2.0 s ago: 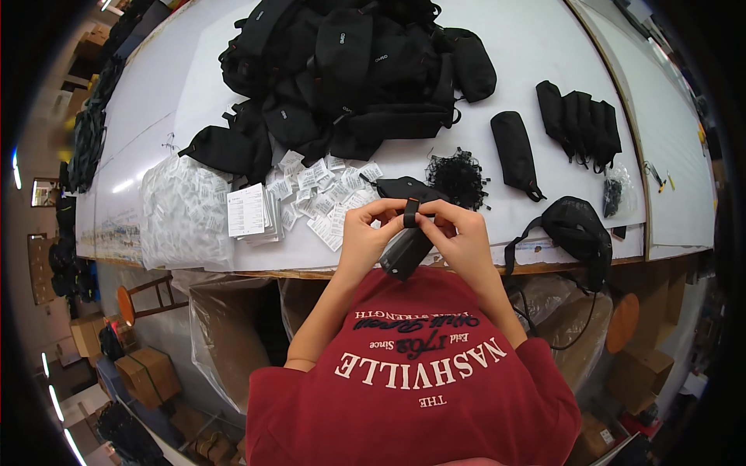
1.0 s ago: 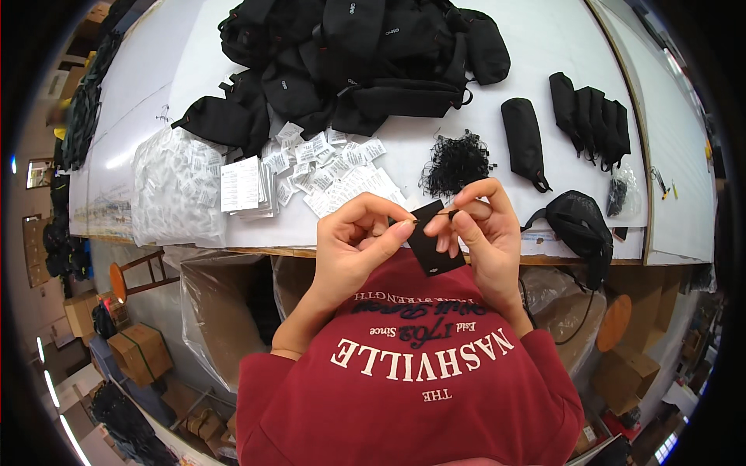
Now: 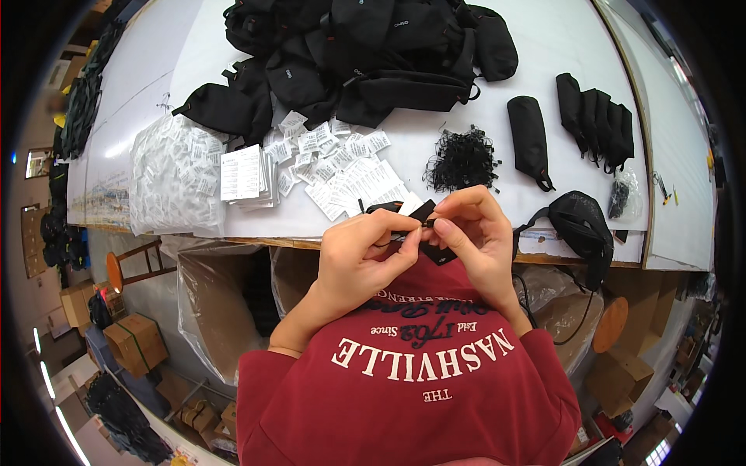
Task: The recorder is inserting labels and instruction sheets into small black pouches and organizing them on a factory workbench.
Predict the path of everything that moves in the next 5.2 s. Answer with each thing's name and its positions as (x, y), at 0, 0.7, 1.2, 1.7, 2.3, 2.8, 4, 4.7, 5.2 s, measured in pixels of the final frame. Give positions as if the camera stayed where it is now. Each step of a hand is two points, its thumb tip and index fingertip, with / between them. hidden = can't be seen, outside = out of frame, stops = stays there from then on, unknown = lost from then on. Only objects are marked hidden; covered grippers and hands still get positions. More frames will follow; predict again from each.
black zippered pouch: (385, 210) (395, 199) (424, 208) (423, 222) (432, 242) (415, 222) (330, 237) (353, 232) (402, 254)
black and white hang tag: (431, 231) (436, 197) (466, 238) hidden hidden hidden (451, 225) (488, 142) (472, 124)
left hand: (414, 237)/(408, 226) (417, 235)/(416, 225) (404, 202)/(389, 181) (406, 214)/(404, 204) (401, 230)/(405, 223) (396, 220)/(398, 211) (307, 241)/(309, 231) (336, 238)/(339, 219) (381, 266)/(379, 253)
right hand: (440, 225)/(441, 209) (437, 224)/(448, 217) (461, 215)/(471, 207) (474, 196)/(475, 187) (428, 232)/(427, 221) (420, 211)/(416, 203) (439, 235)/(444, 234) (503, 150)/(483, 160) (480, 129)/(465, 147)

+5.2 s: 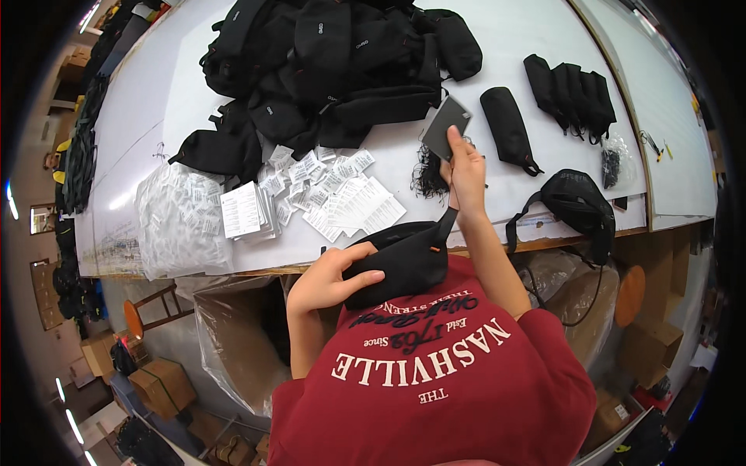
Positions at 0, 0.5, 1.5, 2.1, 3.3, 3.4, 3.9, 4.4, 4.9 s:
black zippered pouch: (399, 263) (399, 237) (360, 187) (352, 176) (329, 170) (339, 163) (359, 205) (362, 211) (374, 192)
left hand: (379, 277)/(377, 266) (391, 247)/(388, 234) (331, 186)/(306, 159) (357, 181)/(349, 161) (314, 163)/(327, 155) (319, 164)/(336, 153) (320, 213)/(305, 186) (319, 232)/(310, 210) (329, 211)/(321, 209)
right hand: (453, 129)/(443, 149) (409, 230)/(421, 221) (401, 211)/(400, 199) (421, 171)/(432, 186) (389, 204)/(389, 193) (383, 218)/(371, 191) (414, 199)/(402, 163) (436, 209)/(416, 194) (439, 208)/(420, 190)

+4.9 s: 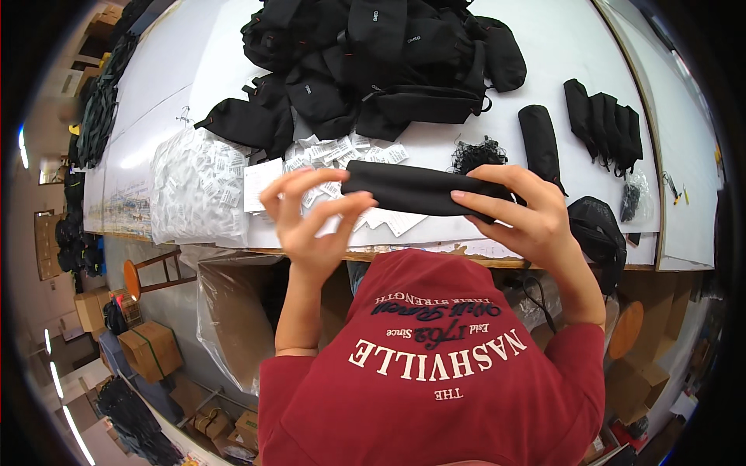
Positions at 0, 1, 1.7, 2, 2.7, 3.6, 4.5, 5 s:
black zippered pouch: (420, 190) (540, 145) stops
black and white hang tag: hidden (382, 192) (364, 198) (368, 208) (372, 196) (402, 205) (423, 236) (474, 171)
black tag string: hidden hidden (467, 137) (463, 136) hidden (432, 186) (437, 208) (485, 164)
left hand: (368, 201)/(362, 198) (376, 211)/(360, 192) (346, 202)/(345, 195) (344, 203)/(352, 181) (393, 205)/(372, 180) (411, 194)/(407, 184) (432, 206)/(431, 204) (496, 134)/(489, 139)
right hand: (476, 215)/(464, 195) (491, 150)/(497, 142) (457, 131)/(464, 132) (462, 128)/(471, 129) (487, 103)/(491, 103) (429, 188)/(434, 181) (440, 216)/(443, 208) (482, 182)/(481, 185)

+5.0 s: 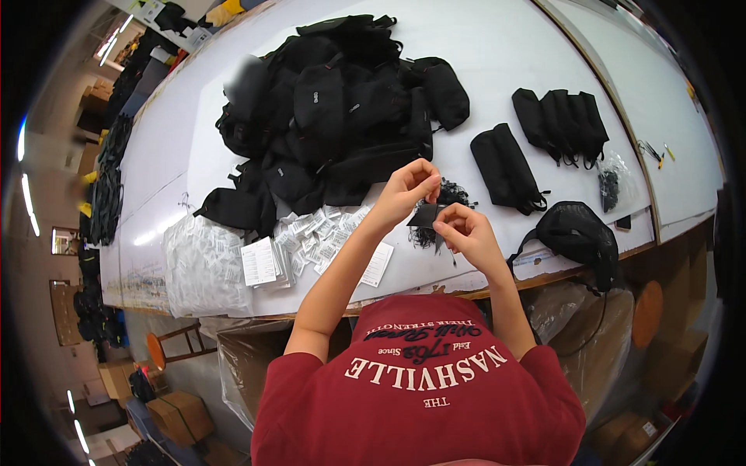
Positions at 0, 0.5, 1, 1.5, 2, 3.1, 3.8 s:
black zippered pouch: (371, 167) (371, 167) (365, 166) (359, 225) (362, 234) (351, 236) (351, 238)
black and white hang tag: (427, 217) (447, 226) (454, 222) (409, 260) (391, 268) (372, 270) (363, 259)
black tag string: (436, 207) (449, 192) (457, 207) hidden hidden (373, 250) (354, 267)
left hand: (438, 176)/(435, 182) (450, 178)/(446, 182) (429, 168)/(423, 157) (366, 258)/(355, 245) (377, 254)/(374, 248) (354, 256)/(358, 255) (328, 260)/(335, 260)
right hand: (436, 225)/(438, 227) (452, 198)/(451, 200) (457, 205)/(456, 209) (393, 242)/(398, 242) (390, 250)/(392, 247) (384, 244)/(386, 238) (375, 284)/(380, 275)

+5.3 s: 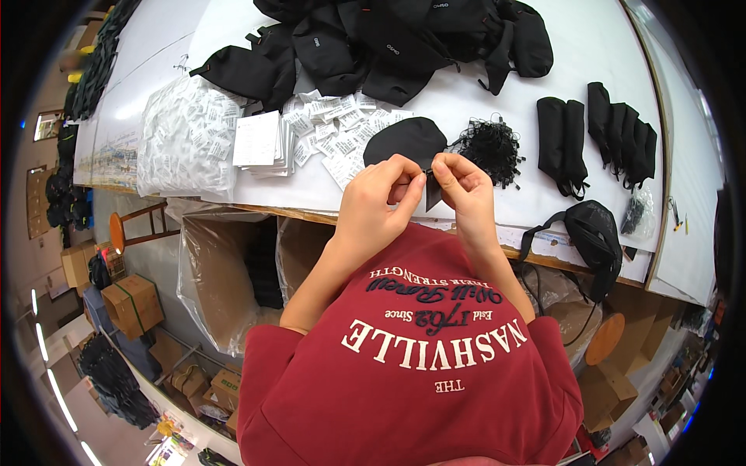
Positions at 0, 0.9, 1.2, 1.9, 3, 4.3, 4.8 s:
black zippered pouch: (406, 142) (406, 142) (406, 142) (413, 159) (419, 151) (402, 152) (405, 171)
black and white hang tag: (432, 191) (431, 190) (434, 194) (439, 200) (450, 217) hidden hidden
left hand: (419, 182)/(412, 182) (423, 178)/(417, 179) (430, 183)/(417, 174) (403, 138)/(399, 128) (402, 170)/(417, 159) (385, 189)/(395, 190) (390, 197)/(400, 189)
right hand: (437, 165)/(430, 166) (436, 167)/(433, 170) (438, 174)/(435, 178) (471, 160)/(468, 156) (454, 166)/(455, 157) (432, 184)/(440, 162) (436, 185)/(440, 181)

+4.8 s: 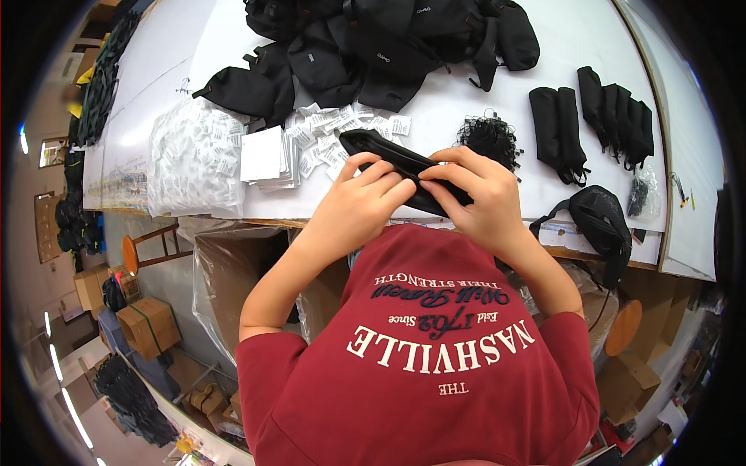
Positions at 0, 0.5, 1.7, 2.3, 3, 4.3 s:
black zippered pouch: (402, 169) (399, 183) (390, 228) (374, 238) (405, 241) (410, 216)
black and white hang tag: hidden hidden (473, 225) (515, 180) (496, 114) hidden
black tag string: hidden hidden (448, 217) (457, 194) (483, 177) hidden
left hand: (392, 197)/(401, 189) (389, 206)/(392, 200) (362, 232)/(348, 221) (344, 257)/(342, 236) (386, 279)/(382, 273) (342, 144)/(336, 138)
right hand: (434, 180)/(438, 176) (430, 204)/(429, 196) (462, 252)/(449, 207) (520, 177)/(523, 173) (495, 89)/(485, 107) (437, 233)/(436, 216)

